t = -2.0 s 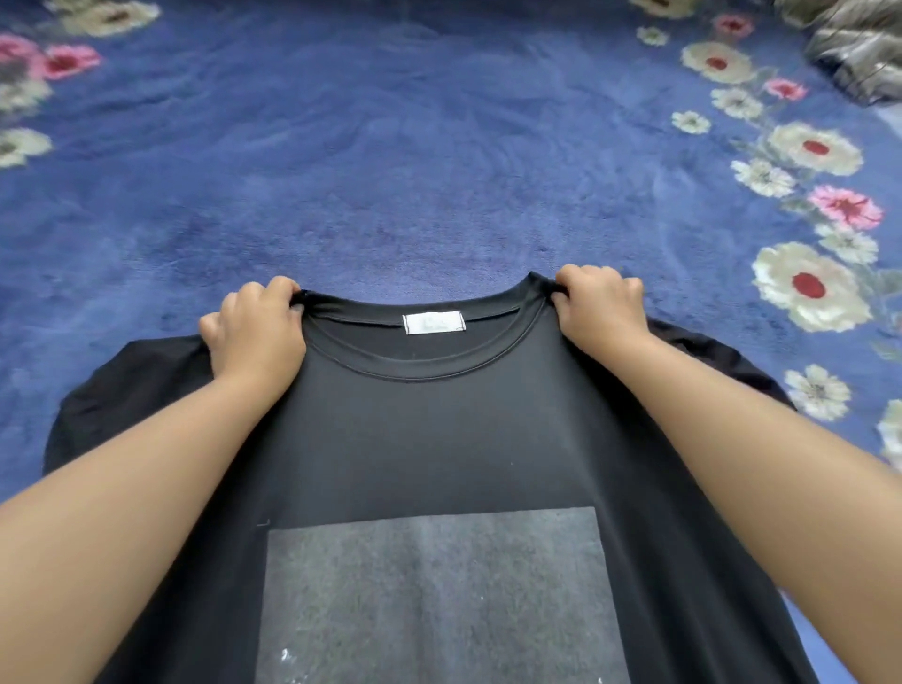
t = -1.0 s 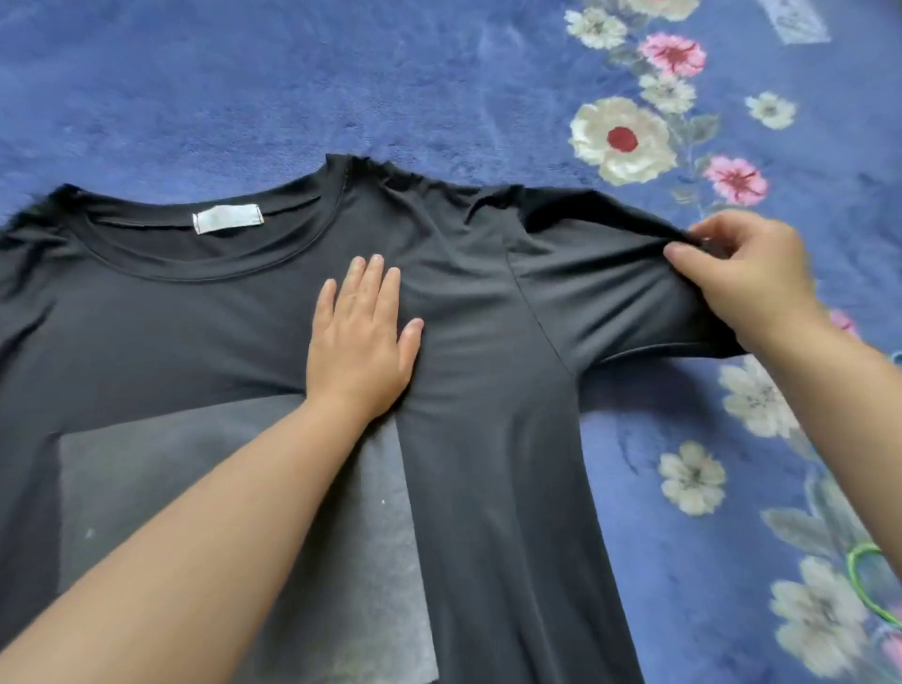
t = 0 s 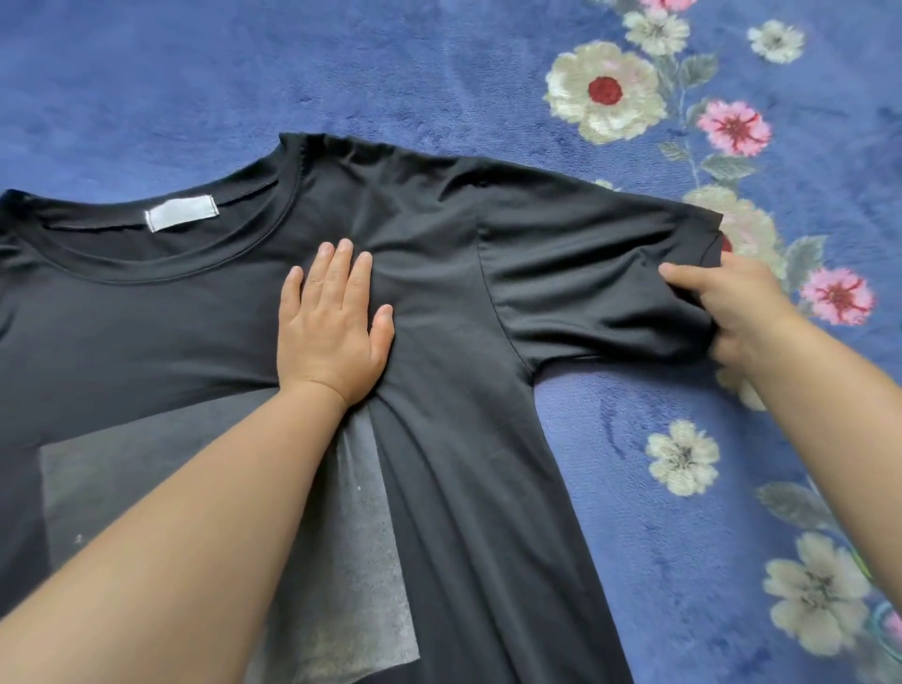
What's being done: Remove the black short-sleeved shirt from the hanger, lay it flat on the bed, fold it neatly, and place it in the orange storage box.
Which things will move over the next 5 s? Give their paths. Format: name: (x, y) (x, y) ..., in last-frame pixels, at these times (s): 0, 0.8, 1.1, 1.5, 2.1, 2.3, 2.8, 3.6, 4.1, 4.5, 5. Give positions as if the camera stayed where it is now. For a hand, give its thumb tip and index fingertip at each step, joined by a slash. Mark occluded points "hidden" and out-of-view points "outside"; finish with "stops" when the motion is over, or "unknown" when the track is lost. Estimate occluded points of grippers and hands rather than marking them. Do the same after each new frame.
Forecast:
black short-sleeved shirt with grey square print: (331, 472) (238, 528) (241, 519) (208, 553) (208, 553) (203, 561) (145, 571) (139, 555) (144, 536) (146, 460) (99, 480)
left hand: (388, 305)/(358, 254) (189, 363)/(166, 321) (199, 363)/(182, 324) (163, 409)/(159, 343) outside outside outside outside outside outside outside
right hand: (647, 267)/(658, 253) (385, 295)/(407, 259) (352, 341)/(391, 265) (370, 417)/(406, 378) (135, 378)/(191, 346) (32, 429)/(44, 364) (8, 440)/(55, 369) (69, 421)/(67, 368) (63, 423)/(83, 379) outside/(14, 214) outside

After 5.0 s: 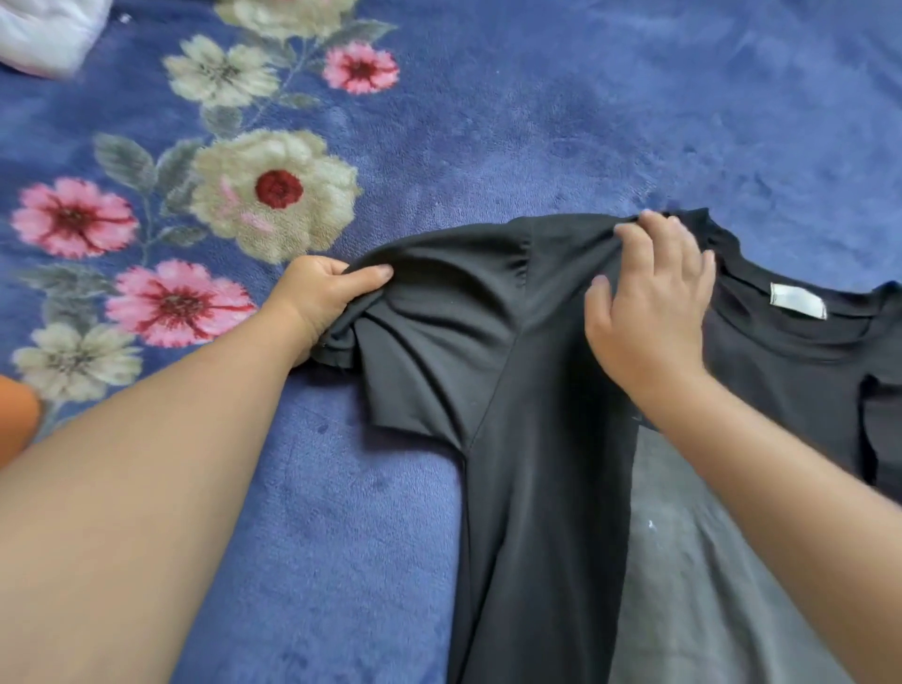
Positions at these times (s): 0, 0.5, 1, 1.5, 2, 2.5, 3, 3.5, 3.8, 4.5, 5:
black short-sleeved shirt with grey square print: (669, 487) (693, 532) (746, 563) (743, 590) (734, 567) (715, 535) (731, 596) (716, 666) outside (720, 683) outside
left hand: (392, 265)/(367, 296) (372, 309)/(396, 317) (534, 203)/(568, 245) (587, 497)/(524, 383) (512, 489)/(479, 493) (485, 468)/(466, 475) (494, 450)/(470, 461) (451, 446)/(431, 409) (473, 616)/(442, 539) outside outside
right hand: (608, 284)/(621, 238) (564, 441)/(592, 394) (610, 424)/(592, 388) (753, 426)/(784, 394) (596, 259)/(615, 259) (533, 199)/(530, 185) (654, 357)/(635, 325) (773, 677)/(757, 632) outside outside outside

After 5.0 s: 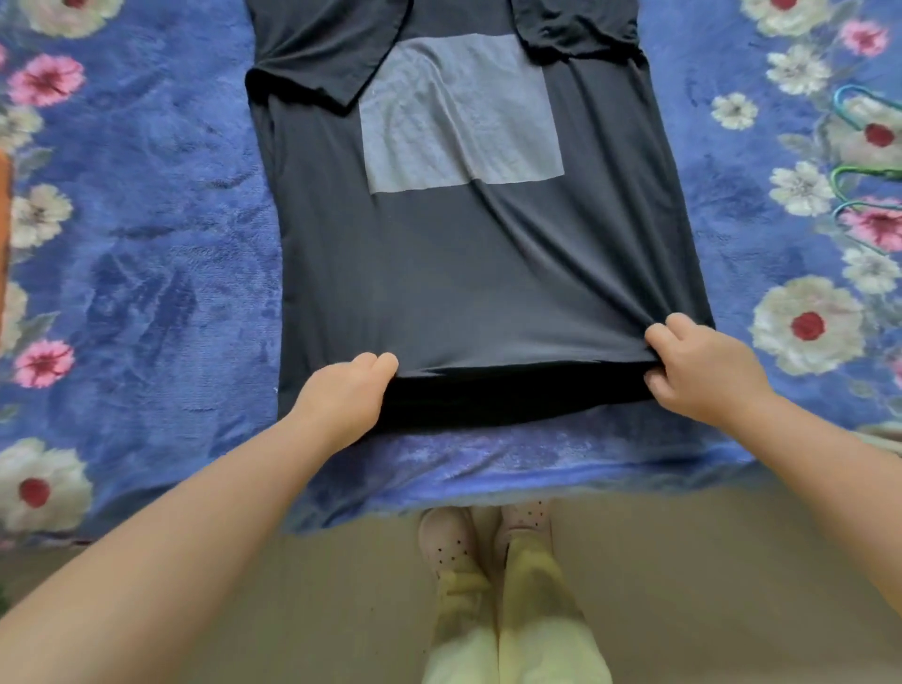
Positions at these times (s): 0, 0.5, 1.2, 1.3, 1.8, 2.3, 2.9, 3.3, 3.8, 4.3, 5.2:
black short-sleeved shirt with grey square print: (472, 197) (473, 203) (470, 216) (471, 230) (467, 232) (471, 258) (475, 194) (477, 154) (470, 160) (470, 177) (460, 134)
left hand: (371, 373)/(376, 374) (296, 429)/(306, 392) (206, 481)/(239, 456) (219, 509)/(255, 474) (278, 459)/(306, 438) (245, 415)/(235, 442) (195, 132)/(224, 150) (202, 39)/(225, 46) (241, 12)/(254, 24) (265, 36)/(253, 30) (461, 219)/(442, 209)
right hand: (662, 371)/(666, 357) (743, 392)/(717, 370) (746, 419)/(727, 412) (736, 425)/(719, 417) (699, 398)/(685, 394) (736, 389)/(741, 414) (747, 100)/(716, 126) outside/(714, 3) outside/(682, 4) (670, 16)/(672, 15) (651, 188)/(663, 224)

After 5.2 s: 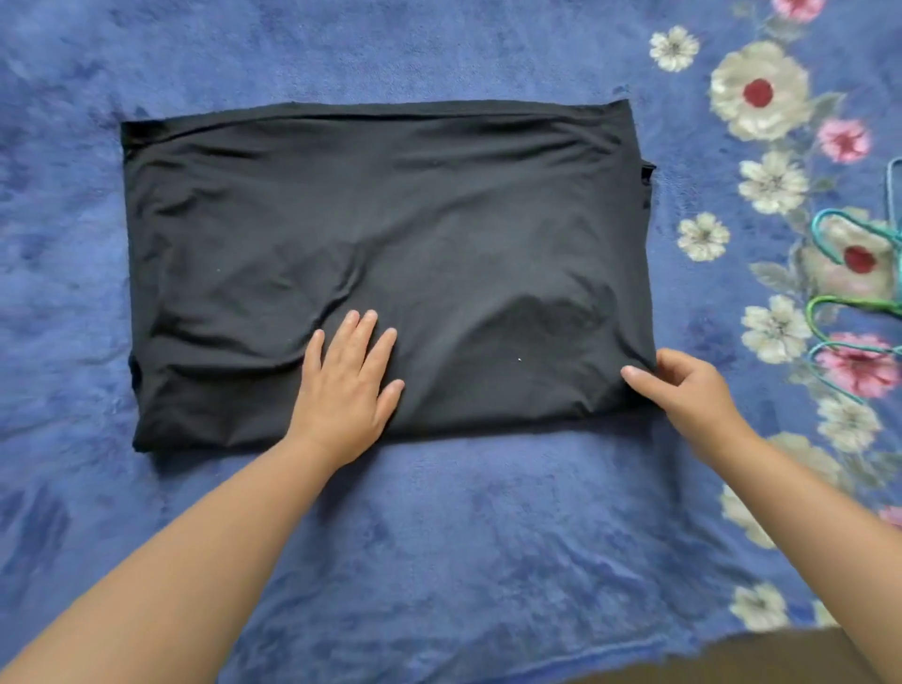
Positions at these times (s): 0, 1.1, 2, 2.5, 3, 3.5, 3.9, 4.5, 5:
black short-sleeved shirt with grey square print: (390, 271) (393, 295) (370, 288) (396, 276) (403, 283) (409, 284) (413, 289) (407, 277) (514, 261)
left hand: (393, 385)/(375, 355) (160, 403)/(159, 431) (116, 331)/(121, 351) (131, 243)/(121, 284) (130, 205)/(136, 237) (113, 130)/(119, 122) (164, 179)/(168, 136) (533, 199)/(583, 150) (637, 184)/(645, 183)
right hand: (611, 357)/(626, 386) (456, 419)/(453, 381) (419, 374)/(431, 381) (353, 316)/(383, 265) (365, 293)/(393, 281) (362, 247)/(377, 252) (460, 254)/(469, 255) (602, 383)/(595, 374) (622, 375)/(630, 376)

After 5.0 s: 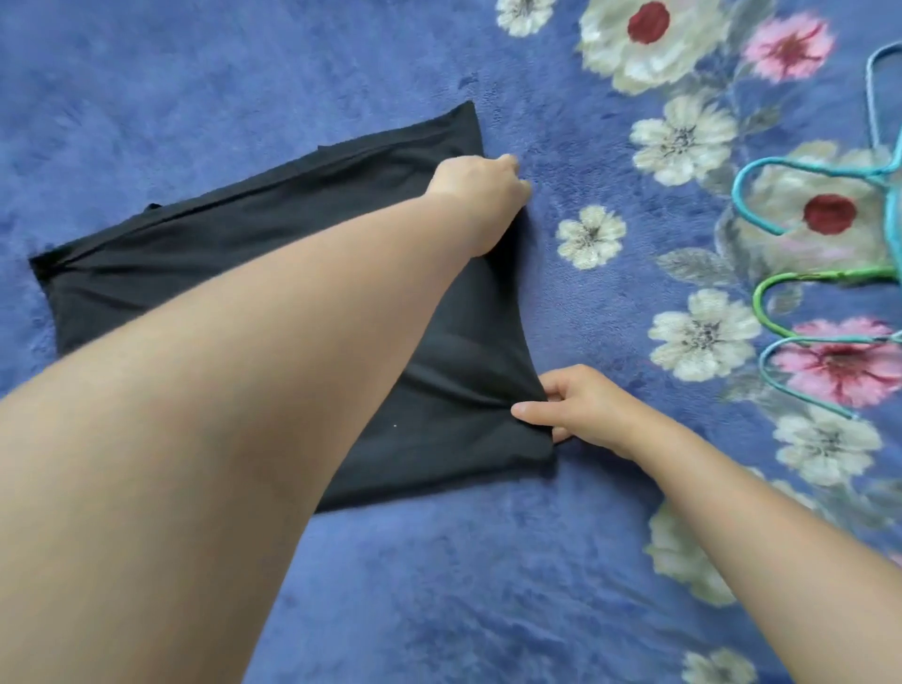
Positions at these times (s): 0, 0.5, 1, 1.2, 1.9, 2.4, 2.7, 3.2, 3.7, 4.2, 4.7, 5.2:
black short-sleeved shirt with grey square print: (352, 317) (330, 351) (202, 396) (174, 397) (113, 384) (185, 364) (103, 384) (164, 371) (156, 376) (169, 371) (120, 315) (138, 287)
left hand: (487, 192)/(513, 181) (385, 227)/(410, 210) (184, 291)/(215, 265) (102, 317)/(128, 294) (2, 307)/(24, 302) (45, 374)/(72, 339) (82, 476)/(100, 457) (148, 498)/(161, 438) (69, 430)/(106, 393) (117, 424)/(143, 409) (62, 381)/(70, 391) (54, 272)/(63, 274)
right hand: (511, 411)/(509, 415) (524, 414)/(521, 426) (330, 503)/(349, 523) (249, 518)/(253, 538) (53, 532)/(94, 532) (128, 564)/(128, 525) (258, 508)/(235, 469) (337, 502)/(305, 498) (267, 413)/(222, 393) (278, 399)/(245, 405) (209, 340)/(211, 322) (215, 238)/(189, 245)

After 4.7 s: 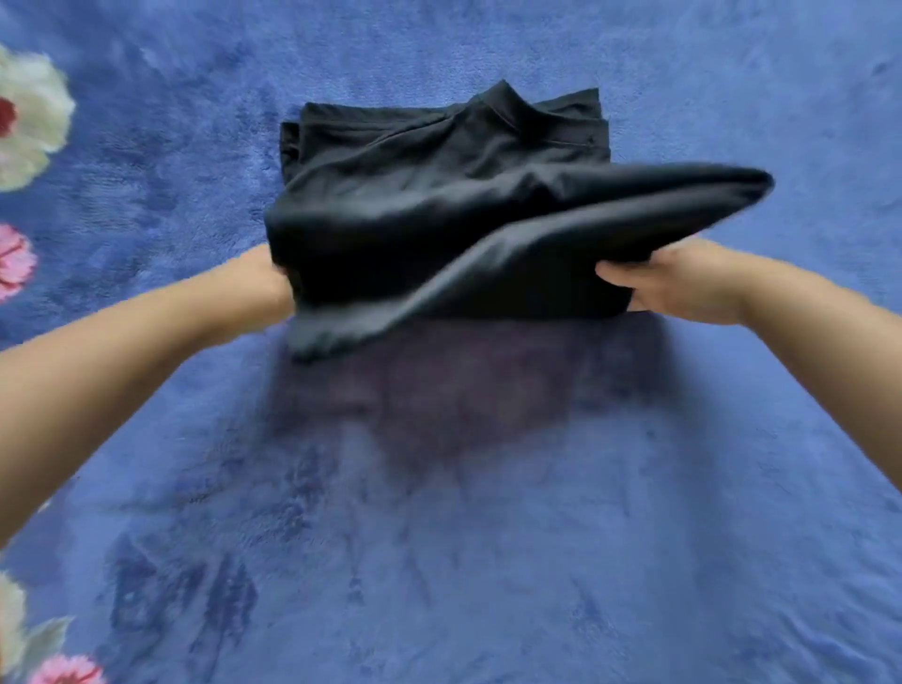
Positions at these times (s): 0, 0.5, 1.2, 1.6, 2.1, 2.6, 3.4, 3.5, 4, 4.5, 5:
black short-sleeved shirt with grey square print: (465, 226) (475, 195) (460, 199) (461, 195) (459, 200) (464, 373) hidden hidden outside outside outside
left hand: (346, 297)/(344, 312) (377, 144)/(380, 151) (333, 74)/(328, 135) (296, 89)/(305, 142) (349, 168)/(332, 176) (359, 342)/(331, 277) unknown
right hand: (575, 283)/(571, 261) (616, 157)/(601, 158) (593, 80)/(603, 110) (595, 77)/(601, 117) (568, 188)/(553, 201) (631, 385)/(549, 359) unknown

